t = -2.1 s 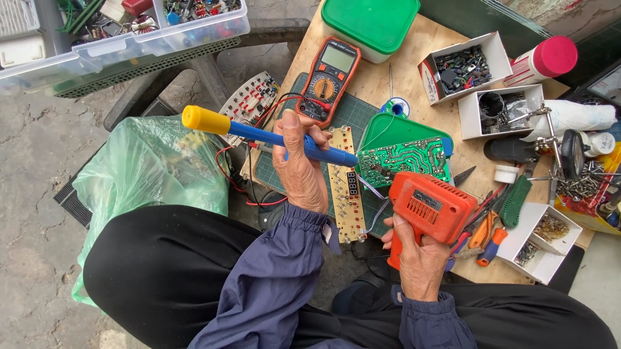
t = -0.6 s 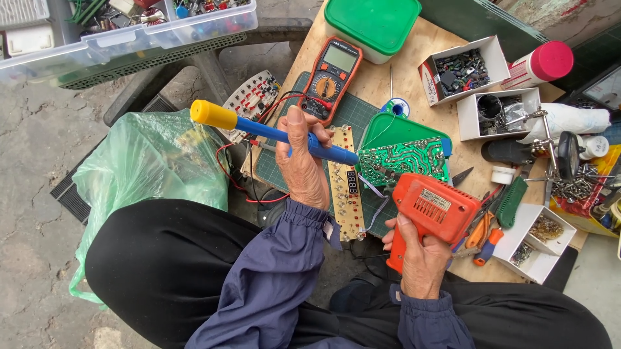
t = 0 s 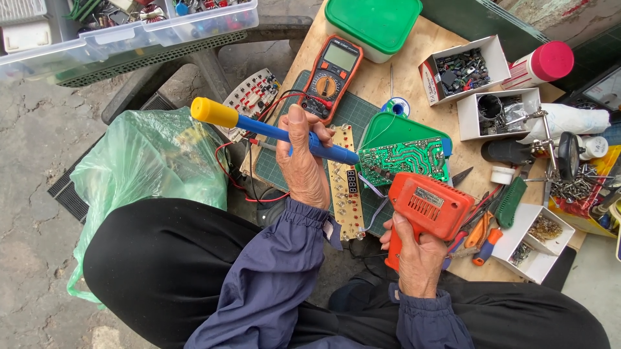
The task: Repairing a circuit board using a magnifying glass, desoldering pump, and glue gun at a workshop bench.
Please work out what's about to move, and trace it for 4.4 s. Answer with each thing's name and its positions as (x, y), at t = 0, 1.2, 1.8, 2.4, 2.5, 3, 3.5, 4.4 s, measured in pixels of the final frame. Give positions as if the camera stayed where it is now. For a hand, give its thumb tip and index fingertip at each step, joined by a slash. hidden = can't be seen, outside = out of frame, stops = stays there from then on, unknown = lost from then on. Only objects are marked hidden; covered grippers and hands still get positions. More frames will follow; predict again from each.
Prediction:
blue desoldering pump with yellow cap: (277, 134) (277, 133) (277, 134) (278, 133) (278, 133) (309, 106) (348, 130) (346, 144)
left hand: (294, 114)/(312, 123) (294, 114)/(313, 123) (296, 114)/(314, 123) (295, 114)/(314, 122) (295, 114)/(314, 122) (334, 129)/(316, 120) (338, 145)/(329, 125) (359, 167)/(361, 164)
right hand: (399, 217)/(395, 215) (399, 216)/(394, 215) (398, 216)/(395, 212) (398, 216)/(395, 213) (399, 216)/(393, 214) (400, 216)/(396, 209) (398, 214)/(396, 207) (408, 218)/(406, 208)

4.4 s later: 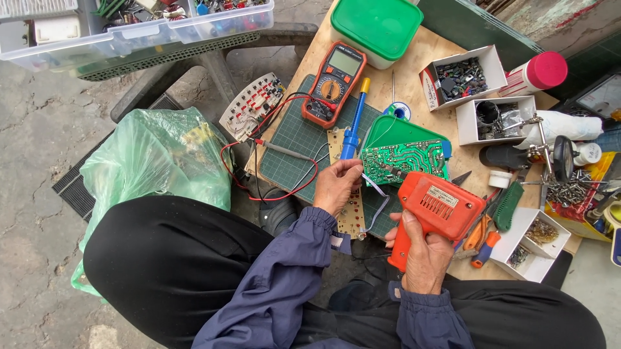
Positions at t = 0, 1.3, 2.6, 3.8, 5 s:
orange soldering gun: (437, 207) (504, 226) (501, 223) (520, 236) (453, 195)
green circuit board: (404, 161) (442, 176) (438, 198) (417, 189) (385, 160)
left hand: (361, 167)/(363, 164) (426, 183)/(424, 178) (436, 192)/(433, 186) (384, 169)/(385, 171) (343, 165)/(346, 164)
right hand: (409, 214)/(407, 205) (463, 219)/(459, 207) (462, 219)/(463, 204) (488, 224)/(490, 216) (420, 194)/(415, 185)

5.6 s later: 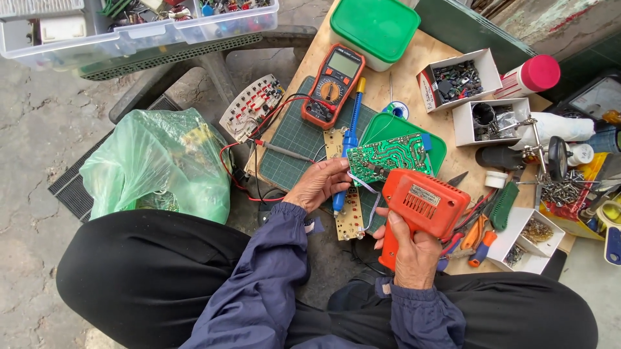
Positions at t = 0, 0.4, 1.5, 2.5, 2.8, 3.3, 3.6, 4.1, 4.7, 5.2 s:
orange soldering gun: (422, 205) (416, 204) (409, 200) (408, 199) (408, 199) (408, 189) (406, 180) (407, 191) stops
right hand: (394, 212)/(390, 205) (389, 214)/(386, 208) (382, 207)/(375, 209) (382, 206)/(375, 216) (382, 205)/(375, 214) (379, 201)/(378, 212) (382, 197)/(381, 207) (379, 201)/(376, 203) (377, 199)/(373, 208) (375, 201)/(372, 210)

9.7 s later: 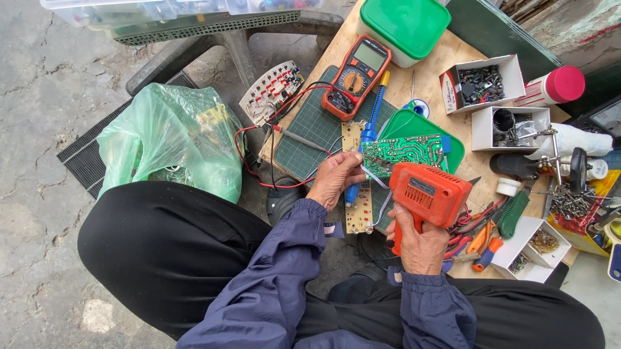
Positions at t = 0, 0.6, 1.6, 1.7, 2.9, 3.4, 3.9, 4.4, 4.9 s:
orange soldering gun: (427, 196) (427, 195) (427, 195) (426, 195) (426, 193) (427, 194) (433, 196) (441, 197) (462, 200)
left hand: (361, 157)/(360, 156) (361, 157)/(360, 157) (360, 156)/(359, 155) (360, 156)/(360, 155) (360, 155)/(360, 155) (361, 159)/(360, 157) (353, 156)/(353, 156) (349, 152)/(352, 157) (347, 159)/(346, 150)
right hand: (397, 201)/(392, 210) (396, 201)/(392, 208) (395, 201)/(390, 210) (396, 200)/(391, 209) (397, 198)/(392, 209) (396, 199)/(390, 208) (403, 199)/(397, 203) (413, 207)/(414, 196) (442, 202)/(430, 202)

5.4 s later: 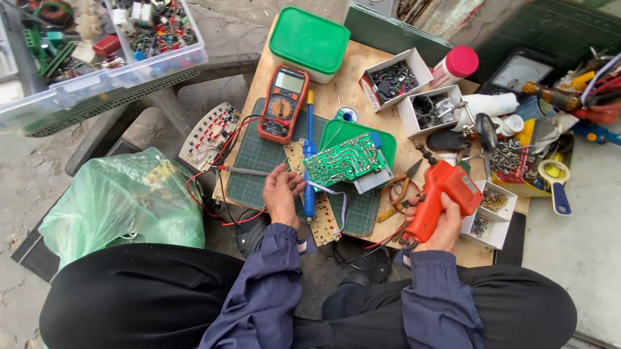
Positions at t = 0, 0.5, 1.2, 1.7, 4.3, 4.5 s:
orange soldering gun: (444, 194) (442, 198) (474, 210) (509, 228) hidden (488, 215)
white curved control panel board: (210, 137) (210, 137) (210, 137) (210, 137) (183, 155) (248, 169)
left hand: (286, 174)/(285, 166) (282, 164)/(269, 148) (276, 145)/(261, 126) (116, 190)/(112, 152) (171, 191)/(177, 184) (227, 207)/(232, 200)
right hand: (446, 193)/(425, 193) (444, 197)/(427, 195) (466, 206)/(448, 208) (504, 223)/(488, 228) unknown

